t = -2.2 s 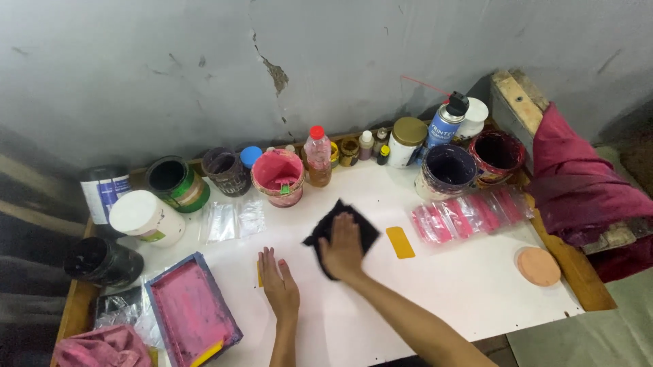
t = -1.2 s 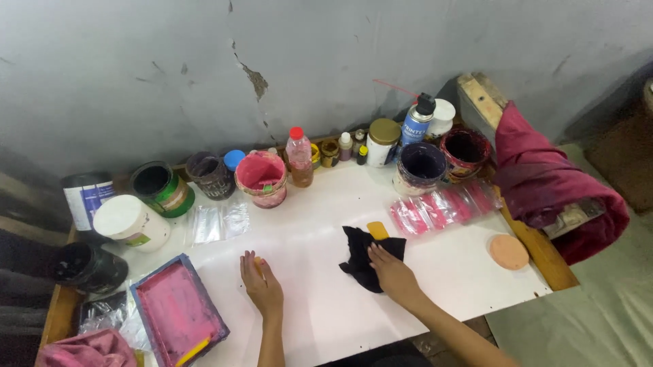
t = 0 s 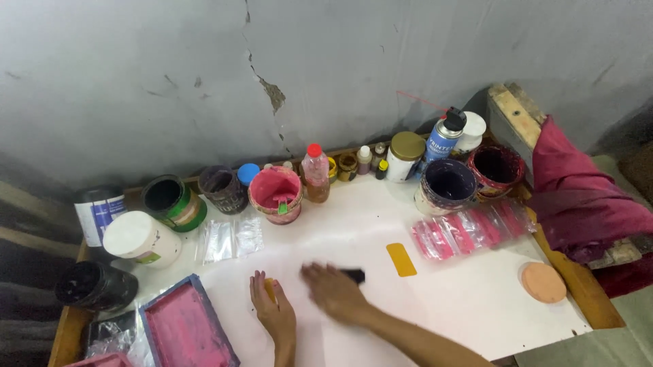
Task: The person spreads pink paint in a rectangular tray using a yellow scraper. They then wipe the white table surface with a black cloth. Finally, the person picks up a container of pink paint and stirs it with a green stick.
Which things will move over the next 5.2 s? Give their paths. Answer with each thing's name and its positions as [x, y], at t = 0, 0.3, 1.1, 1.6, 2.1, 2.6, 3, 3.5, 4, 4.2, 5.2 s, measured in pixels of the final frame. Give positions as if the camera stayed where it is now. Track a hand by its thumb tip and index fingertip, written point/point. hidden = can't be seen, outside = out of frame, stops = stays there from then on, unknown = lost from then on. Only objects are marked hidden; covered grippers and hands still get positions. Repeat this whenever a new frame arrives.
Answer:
black cloth: [342, 276] [378, 227] [303, 252] [274, 300] [273, 290] [374, 237] [370, 221] [424, 290] [388, 333] [442, 333] [376, 324]
left hand: [274, 283]/[262, 272] [274, 284]/[263, 273] [277, 330]/[266, 312] [292, 334]/[280, 316] [295, 321]/[283, 301] [304, 298]/[286, 281] [306, 298]/[286, 280] [306, 297]/[287, 279] [303, 299]/[278, 282] [301, 299]/[276, 284] [281, 302]/[265, 290]
right hand: [313, 285]/[303, 266] [352, 231]/[345, 214] [277, 263]/[271, 244] [259, 326]/[242, 314] [249, 317]/[234, 305] [344, 225]/[352, 206] [340, 215]/[346, 196] [389, 283]/[398, 257] [351, 331]/[355, 300] [408, 327]/[407, 295] [338, 332]/[333, 313]

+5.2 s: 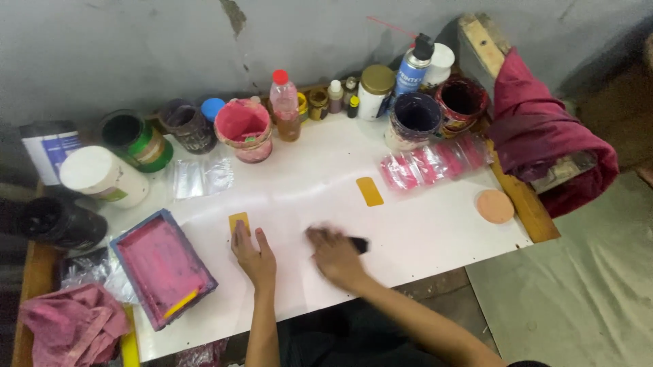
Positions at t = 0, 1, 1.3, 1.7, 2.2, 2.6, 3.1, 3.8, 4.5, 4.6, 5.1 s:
black cloth: [347, 244] [301, 183] [340, 168] [396, 227] [403, 228] [403, 228] [403, 228] [403, 228] [403, 228] [403, 228] [393, 230]
pink paint container: [244, 128] [244, 128] [244, 128] [244, 128] [246, 131] [246, 129] [306, 198] [315, 205] stops
green-handled stirring stick: [250, 139] [250, 139] [250, 139] [250, 139] [251, 139] [252, 139] [312, 231] [334, 231] [347, 211] [351, 208] [357, 213]
left hand: [258, 232]/[241, 222] [252, 234]/[238, 224] [253, 232]/[238, 223] [252, 229]/[239, 221] [279, 151]/[228, 145] [276, 138]/[226, 124] [317, 207]/[276, 184] [328, 219]/[285, 194] [329, 214]/[284, 190] [330, 212]/[283, 187] [334, 212]/[301, 184]
right hand: [313, 256]/[308, 241] [281, 185]/[273, 170] [321, 163]/[322, 146] [372, 220]/[369, 200] [344, 225]/[343, 205] [346, 225]/[345, 206] [314, 265]/[323, 233] [331, 242]/[325, 221] [342, 211]/[342, 198] [357, 202]/[354, 192] [400, 215]/[399, 206]

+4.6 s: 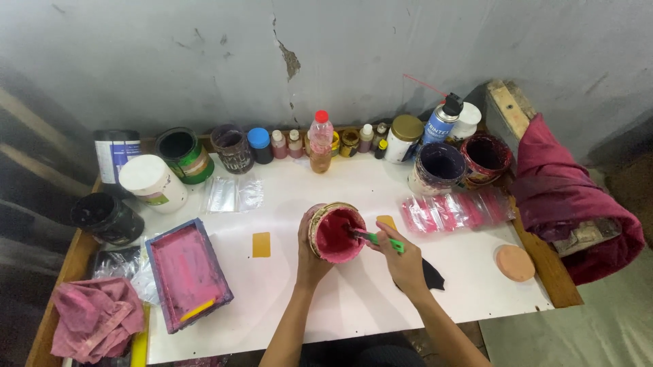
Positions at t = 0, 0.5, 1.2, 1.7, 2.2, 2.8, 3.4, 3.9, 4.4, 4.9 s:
black cloth: [424, 271] [409, 269] [413, 265] [421, 264] stops
green-handled stirring stick: [373, 239] [378, 244] [380, 245] [373, 244] [362, 259] [369, 257] [360, 261] [361, 256] [365, 239] [365, 245]
left hand: [351, 241]/[311, 211] [356, 241]/[330, 210] [357, 243]/[330, 209] [354, 244]/[324, 209] [348, 247]/[320, 222] [351, 249]/[317, 222] [351, 252]/[310, 215] [353, 249]/[318, 216] [349, 244]/[323, 220] [353, 248]/[323, 219]
right hand: [379, 235]/[376, 225] [417, 256]/[417, 247] [403, 279]/[412, 283] [380, 250]/[375, 241] [366, 270]/[361, 256] [389, 256]/[375, 255] [365, 273]/[354, 257] [377, 269]/[357, 262] [379, 261]/[372, 257] [370, 261]/[367, 253]

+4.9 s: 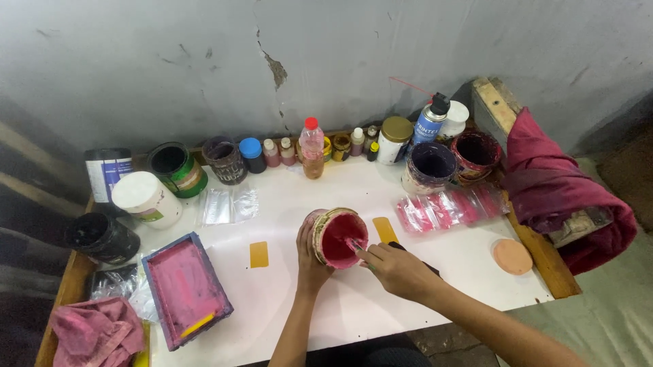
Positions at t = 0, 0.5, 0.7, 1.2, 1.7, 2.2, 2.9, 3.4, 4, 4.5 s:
green-handled stirring stick: [359, 250] [367, 258] [372, 253] [365, 272] [365, 274] [359, 266] [359, 260] [365, 261] [367, 257] [365, 248]
right hand: [364, 265]/[361, 257] [385, 257]/[375, 260] [387, 259]/[377, 254] [383, 274]/[374, 275] [370, 278]/[364, 269] [372, 275]/[363, 262] [369, 275]/[360, 259] [373, 276]/[364, 259] [373, 274]/[366, 254] [370, 267]/[364, 247]

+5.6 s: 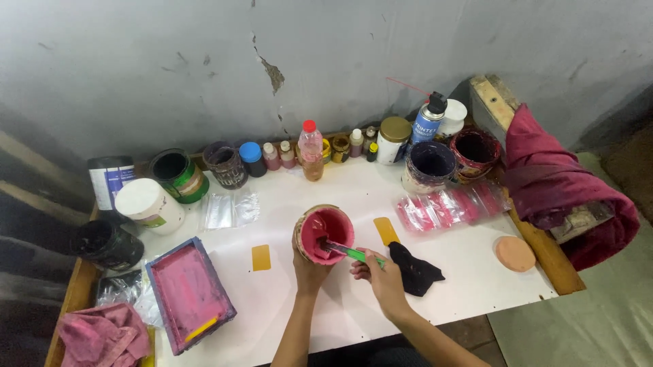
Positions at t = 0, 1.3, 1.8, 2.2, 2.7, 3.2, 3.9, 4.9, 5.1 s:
pink paint container: [324, 234] [335, 238] [339, 243] [336, 245] [340, 246] [337, 241] [338, 245] stops
green-handled stirring stick: [352, 253] [356, 246] [356, 262] [362, 242] [360, 249] [364, 233] [358, 252] [356, 251] [358, 257]
left hand: [344, 253]/[300, 228] [352, 255]/[313, 221] [348, 255]/[312, 227] [348, 250]/[314, 222] [345, 254]/[322, 233] [347, 253]/[308, 220] [351, 255]/[312, 219] [348, 253]/[316, 230] [350, 254]/[321, 232]
right hand: [367, 251]/[355, 250] [378, 260]/[347, 243] [357, 262]/[350, 258] [375, 237]/[367, 237] [357, 246]/[351, 246] [365, 233]/[361, 233] [361, 273]/[361, 263] stops

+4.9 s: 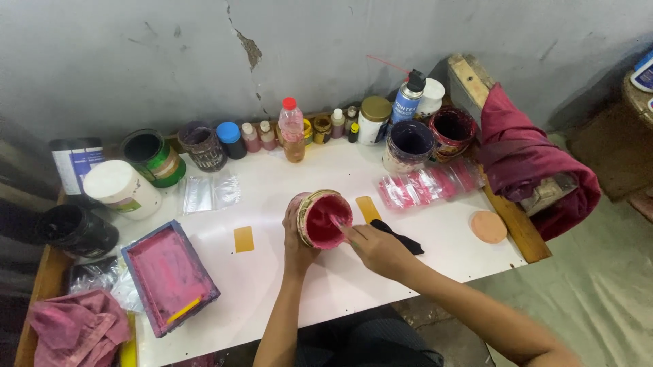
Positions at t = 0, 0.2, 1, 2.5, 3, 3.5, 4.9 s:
green-handled stirring stick: [340, 226] [341, 232] [342, 242] [340, 211] [322, 216] [325, 202] [334, 231]
right hand: [347, 245]/[344, 235] [344, 245]/[341, 235] [358, 242]/[349, 240] [347, 209]/[344, 210] [330, 219]/[325, 218] [334, 205]/[332, 201] [347, 247]/[339, 239]

